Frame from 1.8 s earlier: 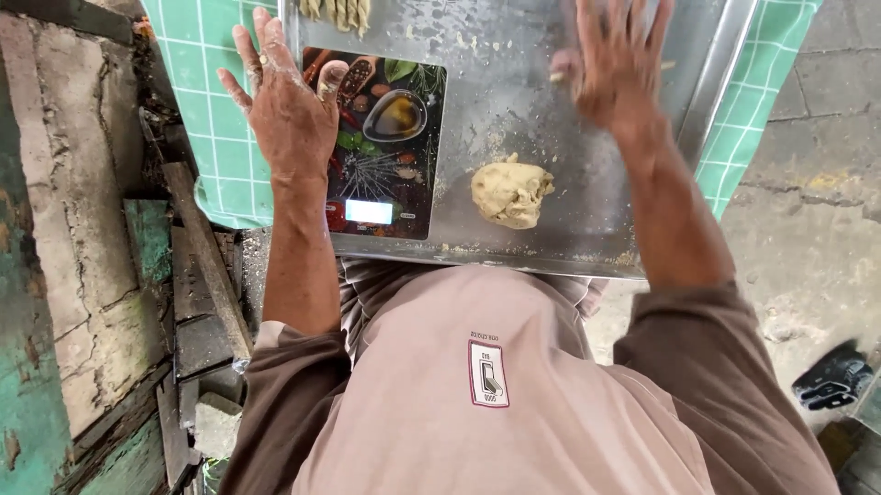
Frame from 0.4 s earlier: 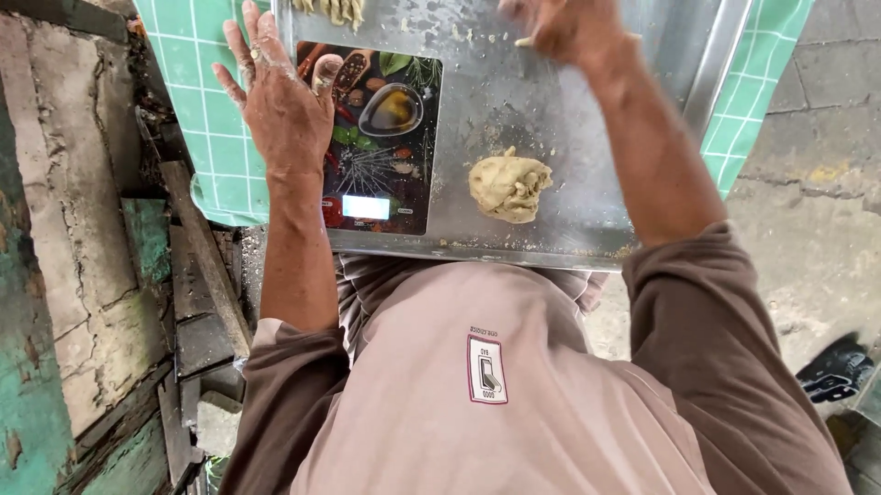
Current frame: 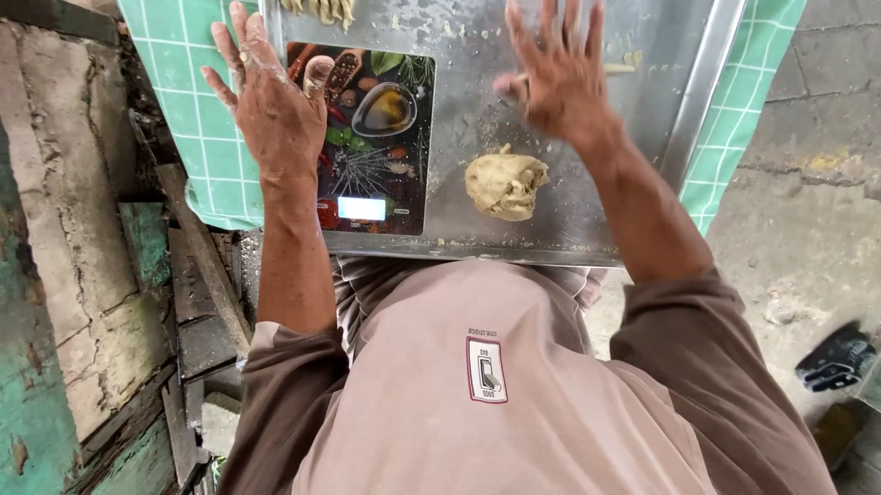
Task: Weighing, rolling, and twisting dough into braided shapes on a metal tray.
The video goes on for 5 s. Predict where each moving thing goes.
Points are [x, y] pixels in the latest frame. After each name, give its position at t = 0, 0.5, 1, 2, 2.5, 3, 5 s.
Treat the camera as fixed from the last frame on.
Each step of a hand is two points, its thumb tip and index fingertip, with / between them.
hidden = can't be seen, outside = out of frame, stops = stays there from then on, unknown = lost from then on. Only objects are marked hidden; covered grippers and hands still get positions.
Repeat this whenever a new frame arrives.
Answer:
thin dough strand: [575, 71] [576, 52] [575, 54] [569, 53] hidden hidden hidden
right hand: [490, 73]/[508, 4] [644, 53]/[641, 40] [649, 54]/[630, 44] [571, 77]/[565, 82] unknown

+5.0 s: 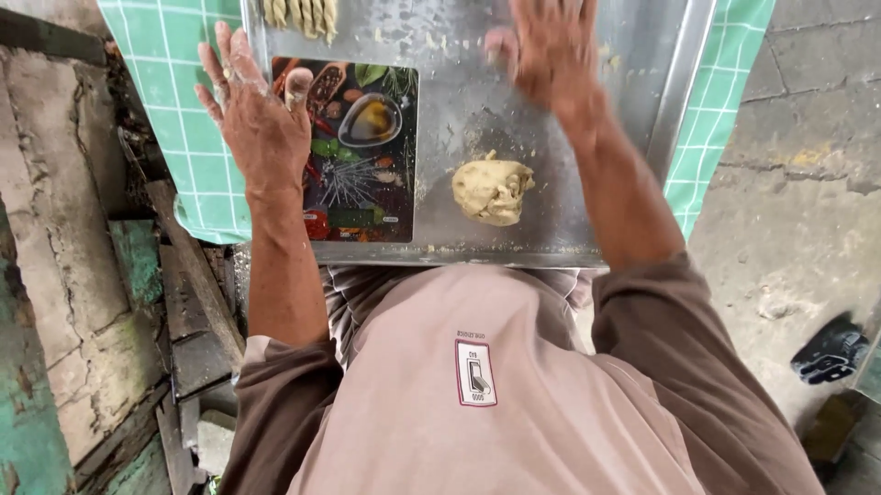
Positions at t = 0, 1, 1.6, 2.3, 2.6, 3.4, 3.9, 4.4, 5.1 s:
thin dough strand: hidden hidden [514, 34] [536, 19] outside [537, 78] [556, 128] [511, 161] [501, 182]
left hand: [306, 80]/[234, 33] [304, 71]/[232, 23] [481, 41]/[481, 47] [492, 201]/[499, 176] [508, 237]/[499, 193] [473, 227]/[471, 182] [516, 189]/[519, 157] [495, 173]/[506, 157] [486, 176]/[498, 161]

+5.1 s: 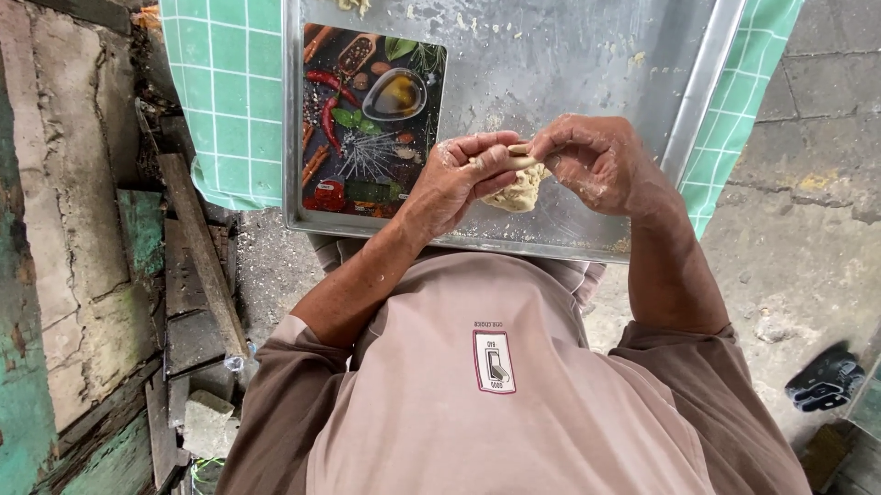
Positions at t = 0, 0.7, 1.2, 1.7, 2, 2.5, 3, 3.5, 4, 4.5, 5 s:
left hand: [505, 149]/[518, 136] [513, 162]/[514, 138] [511, 166]/[513, 138] [496, 155]/[509, 142] [494, 154]/[501, 146] [479, 145]/[485, 145] [491, 159]/[499, 149] [496, 171]/[498, 147] [494, 169]/[496, 149] [492, 163]/[494, 146] [488, 154]/[492, 138]
right hand: [542, 153]/[532, 152] [538, 145]/[526, 143] [534, 133]/[524, 127] [524, 158]/[521, 133] [524, 164]/[525, 155] [517, 174]/[529, 153] [526, 162]/[529, 157] [524, 166]/[529, 162] [530, 165]/[534, 153] [527, 163]/[531, 149] [534, 158]/[537, 135]

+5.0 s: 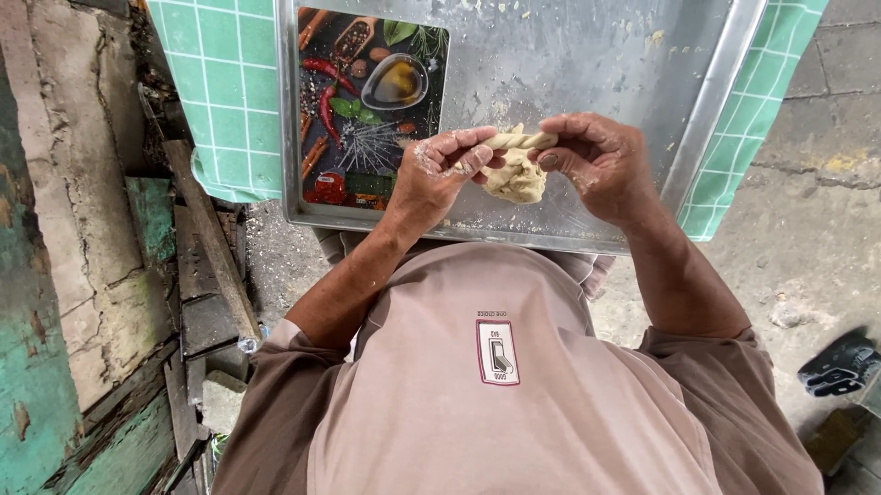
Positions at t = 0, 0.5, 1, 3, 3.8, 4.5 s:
thin dough strand: [518, 140] [520, 139] [514, 113] outside stops
left hand: [489, 150]/[495, 132] [492, 152]/[496, 134] [480, 129]/[483, 113] outside [364, 6]/[369, 19] [314, 61]/[320, 26]
right hand: [539, 152]/[543, 127] [553, 128]/[550, 125] [546, 98]/[541, 90] unknown

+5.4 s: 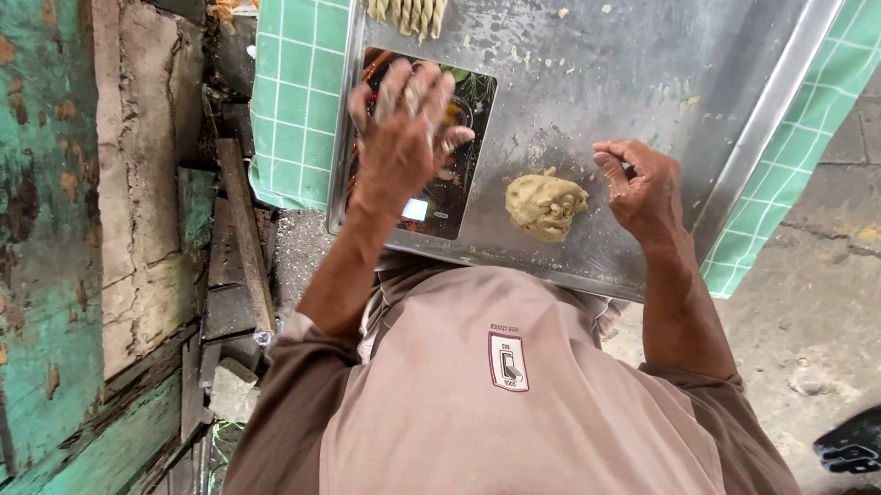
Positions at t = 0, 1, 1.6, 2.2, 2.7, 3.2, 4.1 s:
large dough lump: [545, 205] [545, 205] [551, 203] [558, 194] [571, 190] [560, 191] [591, 233]
left hand: [472, 130]/[447, 81] [439, 92]/[431, 73] [533, 242]/[552, 203] [543, 206]/[545, 197] [544, 213]/[555, 187] [551, 220]/[580, 166] [614, 222]/[613, 224]
right hand: [599, 156]/[595, 148] [592, 182]/[593, 176] [560, 226]/[572, 199] [562, 222]/[573, 201] [601, 193]/[594, 176] [558, 210]/[579, 178] [654, 217]/[637, 200]

